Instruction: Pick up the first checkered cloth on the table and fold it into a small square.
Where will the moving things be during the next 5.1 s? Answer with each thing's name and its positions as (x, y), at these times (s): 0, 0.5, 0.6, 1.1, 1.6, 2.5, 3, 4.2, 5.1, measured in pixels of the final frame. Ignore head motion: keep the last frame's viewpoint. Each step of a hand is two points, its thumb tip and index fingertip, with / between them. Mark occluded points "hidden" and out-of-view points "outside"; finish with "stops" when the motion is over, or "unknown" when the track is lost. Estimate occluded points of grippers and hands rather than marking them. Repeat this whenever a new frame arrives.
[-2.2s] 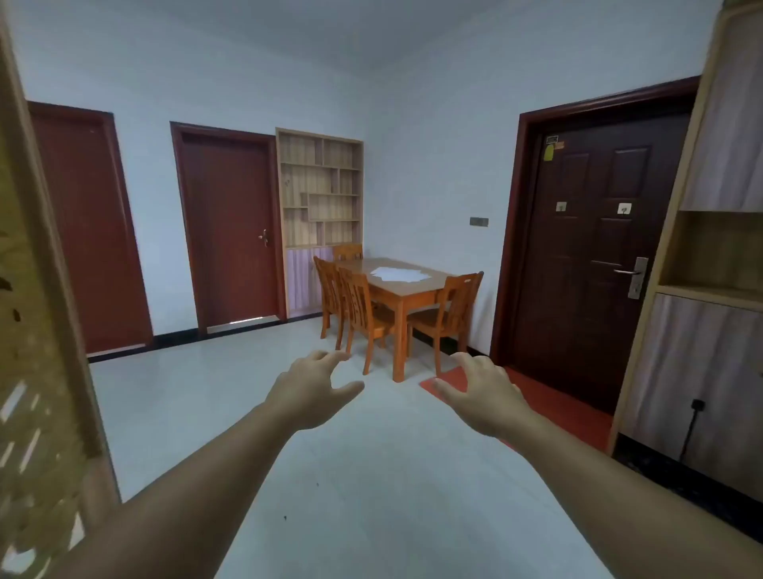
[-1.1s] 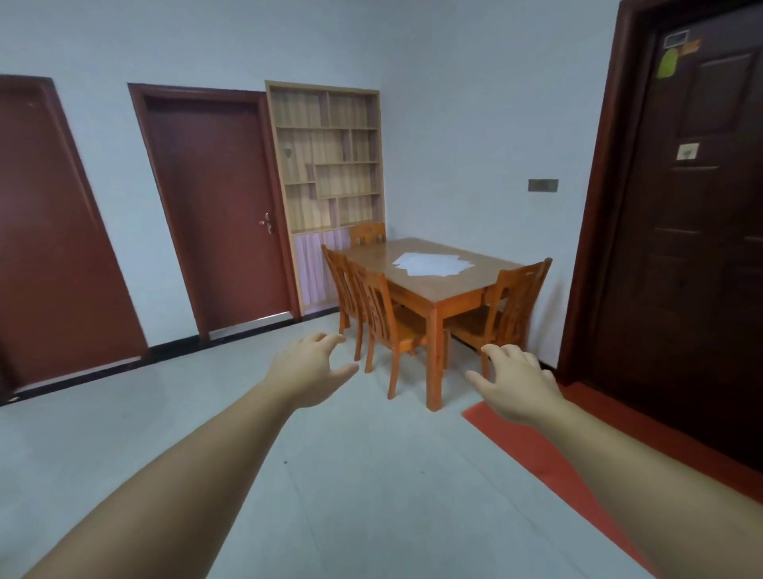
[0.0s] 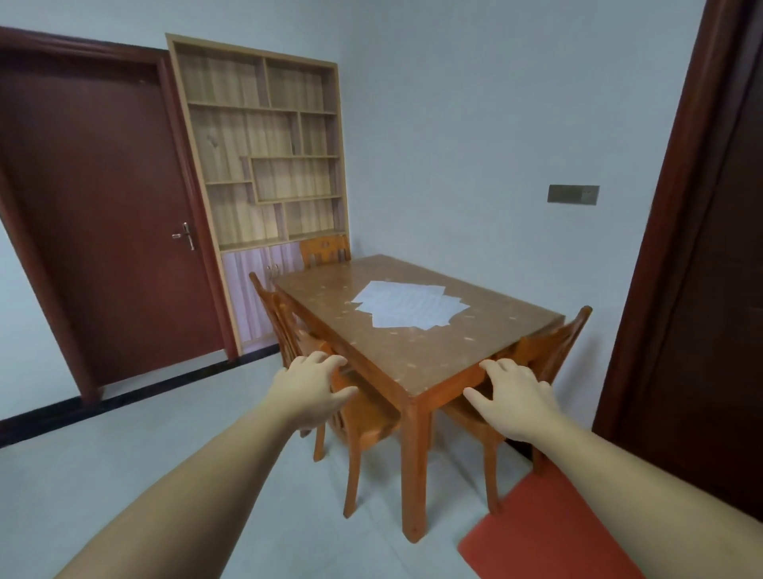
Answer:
white checkered cloth: (408, 302) (408, 302) (408, 302) (408, 302) (408, 302) (408, 302) (408, 302) (424, 294) (424, 341)
left hand: (362, 382)/(348, 356) (423, 303)/(408, 292) (426, 298)/(412, 288) (411, 286)/(404, 280) (413, 293)/(406, 289) (422, 307)/(414, 301) (419, 305)/(413, 304) (407, 311)/(411, 309) (400, 332)/(404, 330)
right hand: (465, 381)/(481, 357) (473, 298)/(480, 289) (471, 293)/(478, 284) (446, 280)/(452, 275) (436, 288)/(441, 285) (426, 307)/(429, 301) (427, 306)/(428, 305) (434, 304)/(438, 305) (440, 332)/(437, 335)

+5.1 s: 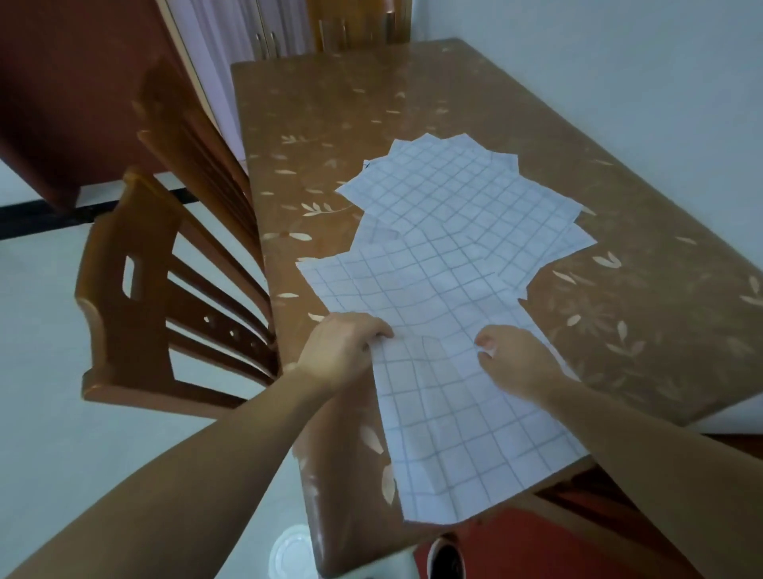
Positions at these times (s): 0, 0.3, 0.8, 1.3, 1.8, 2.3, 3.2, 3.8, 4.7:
white checkered cloth: (435, 358) (449, 367) (407, 322) (412, 241) (390, 279) (385, 279) (635, 334) (613, 298) (681, 446)
left hand: (369, 339)/(387, 333) (403, 309)/(410, 307) (372, 153)/(388, 136) (357, 13)/(386, 47) outside/(301, 11) outside (652, 245)/(594, 270) (759, 176)/(691, 187) outside
right hand: (486, 350)/(477, 347) (413, 341)/(398, 310) (451, 191)/(441, 198) (432, 131)/(499, 160) outside/(353, 37) (458, 173)/(561, 195) (738, 238)/outside outside outside

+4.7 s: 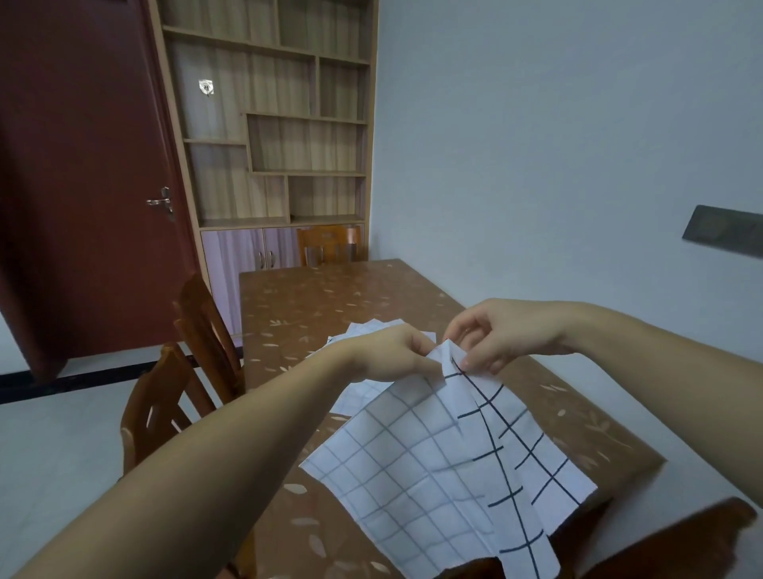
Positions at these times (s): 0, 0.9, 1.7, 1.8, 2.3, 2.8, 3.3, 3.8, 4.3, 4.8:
white checkered cloth: (447, 460) (433, 429) (445, 445) (445, 445) (465, 444) (454, 422) (441, 385) (426, 369) (427, 393) (444, 366)
left hand: (451, 377)/(431, 381) (445, 338)/(412, 353) (456, 357)/(430, 367) (458, 358)/(429, 367) (459, 357)/(415, 365) (450, 334)/(423, 355) (415, 293)/(421, 306) (387, 311)/(391, 321) (360, 300)/(370, 312) (372, 333)/(362, 284)
right hand: (463, 368)/(443, 355) (453, 334)/(459, 333) (474, 337)/(478, 354) (482, 334)/(470, 342) (468, 337)/(462, 334) (454, 307)/(442, 302) (466, 322)/(479, 327) (525, 322)/(489, 335) (475, 333)/(464, 333) (499, 301)/(506, 290)

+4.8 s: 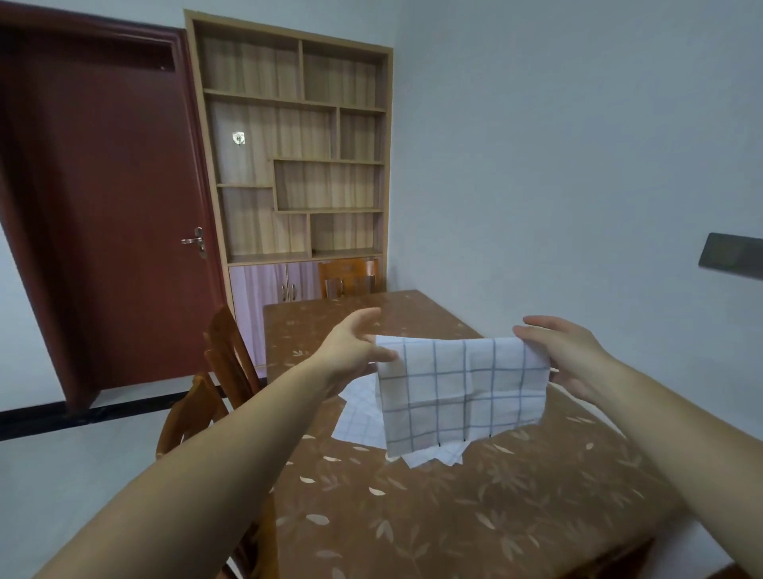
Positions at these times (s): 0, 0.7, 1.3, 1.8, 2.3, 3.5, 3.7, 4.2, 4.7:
white checkered cloth: (463, 390) (470, 392) (486, 436) (522, 392) (538, 407) (513, 423) (517, 437) (524, 440) (544, 460)
left hand: (393, 359)/(383, 313) (406, 337)/(404, 337) (484, 308)/(480, 329) (439, 258)/(448, 286) (491, 367)/(489, 370) (464, 391)/(460, 397) (476, 410)/(467, 417) (523, 396)/(510, 403) (522, 431)/(523, 434)
right hand: (513, 328)/(520, 317) (545, 365)/(547, 369) (480, 328)/(509, 359) (535, 314)/(549, 342) (572, 353)/(566, 351) (566, 390)/(566, 390) (561, 391)/(560, 396) (560, 410)/(550, 403) (549, 389)/(543, 398)

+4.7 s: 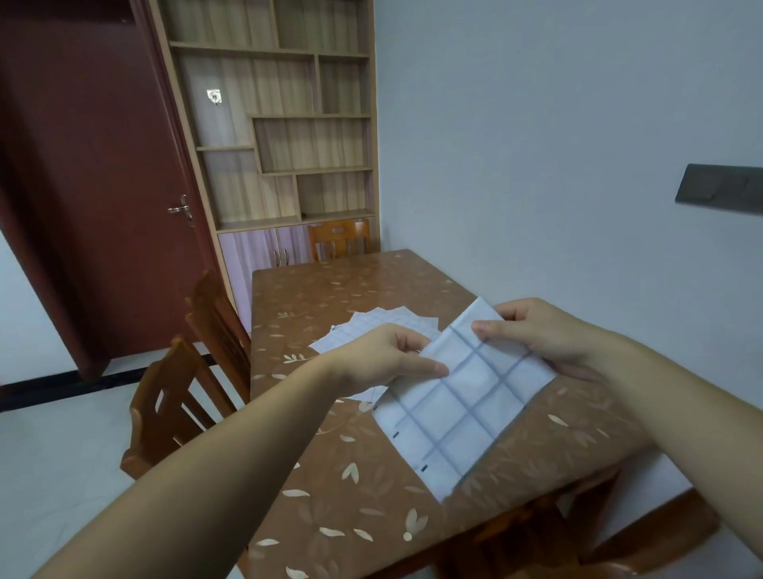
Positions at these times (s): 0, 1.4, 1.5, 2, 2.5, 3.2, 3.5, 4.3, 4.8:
white checkered cloth: (461, 396) (466, 364) (464, 365) (457, 323) (459, 331) (467, 353) (464, 351) (474, 384) (442, 341)
left hand: (442, 370)/(445, 373) (445, 327)/(403, 363) (446, 332)/(401, 357) (423, 313)/(431, 330) (420, 332)/(437, 336) (423, 333)/(436, 329) (434, 332)/(436, 345) (450, 327)/(441, 350) (402, 291)/(420, 309)
right hand: (469, 327)/(466, 337) (485, 278)/(521, 309) (482, 280)/(510, 314) (480, 332)/(460, 338) (493, 330)/(464, 333) (510, 335)/(488, 344) (514, 340)/(480, 352) (456, 314)/(453, 331) (464, 335)/(474, 356)

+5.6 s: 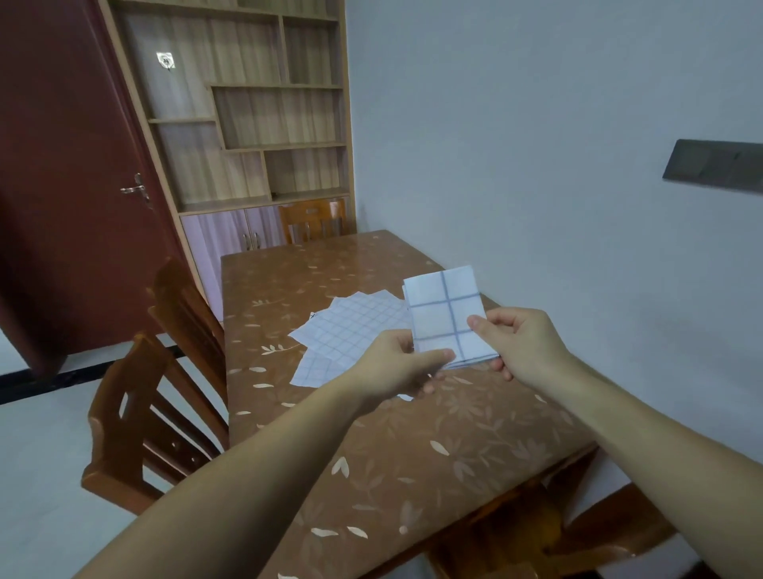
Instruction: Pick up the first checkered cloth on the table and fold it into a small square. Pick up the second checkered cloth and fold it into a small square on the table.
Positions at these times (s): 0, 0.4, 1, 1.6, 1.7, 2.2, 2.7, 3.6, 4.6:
white checkered cloth: (448, 318) (437, 350) (484, 426) (500, 443) (494, 433) stops
white checkered cloth: (360, 332) (360, 332) (360, 332) (360, 332) (360, 332) (360, 332) (360, 332) (360, 332) (376, 334)
left hand: (450, 350)/(451, 360) (425, 378)/(427, 386) (481, 447)/(481, 456) (477, 436)/(480, 438) (461, 417)/(461, 420) (350, 383)/(353, 368) (346, 364)/(349, 346) (379, 369)/(371, 356) (372, 357)/(374, 363)
right hand: (469, 314)/(472, 334) (455, 379)/(448, 386) (519, 436)/(517, 434) (529, 424)/(527, 430) (514, 411)/(511, 414) (399, 391)/(398, 393) (393, 382)/(397, 379) (400, 381)/(408, 376) (396, 366)/(410, 354)

